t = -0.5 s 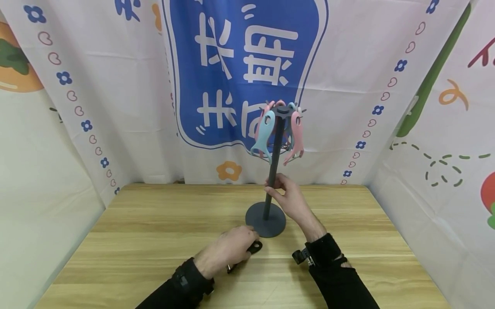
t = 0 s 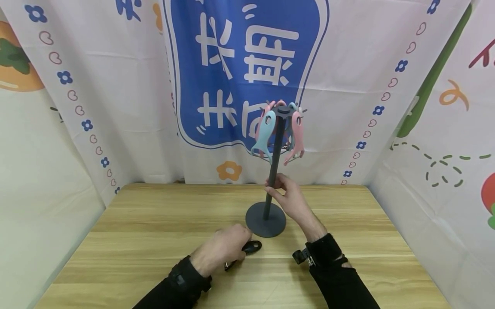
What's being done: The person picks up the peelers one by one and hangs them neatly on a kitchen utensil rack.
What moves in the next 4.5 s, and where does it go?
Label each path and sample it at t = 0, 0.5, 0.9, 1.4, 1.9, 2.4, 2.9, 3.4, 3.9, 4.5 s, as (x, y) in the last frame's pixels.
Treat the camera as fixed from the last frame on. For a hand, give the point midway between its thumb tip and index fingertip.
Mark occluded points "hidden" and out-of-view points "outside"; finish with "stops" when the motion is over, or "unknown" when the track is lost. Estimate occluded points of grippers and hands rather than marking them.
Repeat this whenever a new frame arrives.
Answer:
black peeler: (244, 251) (243, 231) (243, 222) (244, 212) (243, 201) (237, 184) (230, 166) (236, 156) (245, 145) (253, 136)
left hand: (238, 251) (239, 233) (239, 223) (240, 211) (241, 199) (233, 182) (225, 162) (230, 151) (239, 141) (248, 130)

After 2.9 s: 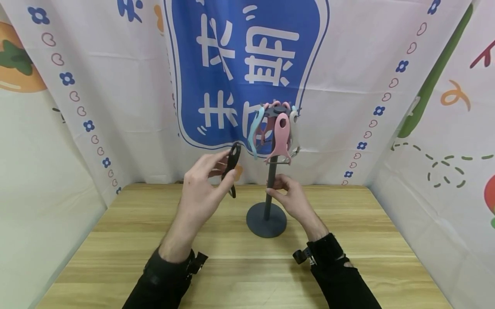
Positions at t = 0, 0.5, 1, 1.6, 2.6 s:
black peeler: (230, 167) (236, 157) (246, 145) (254, 137) (262, 138)
left hand: (226, 162) (230, 151) (240, 142) (248, 131) (255, 135)

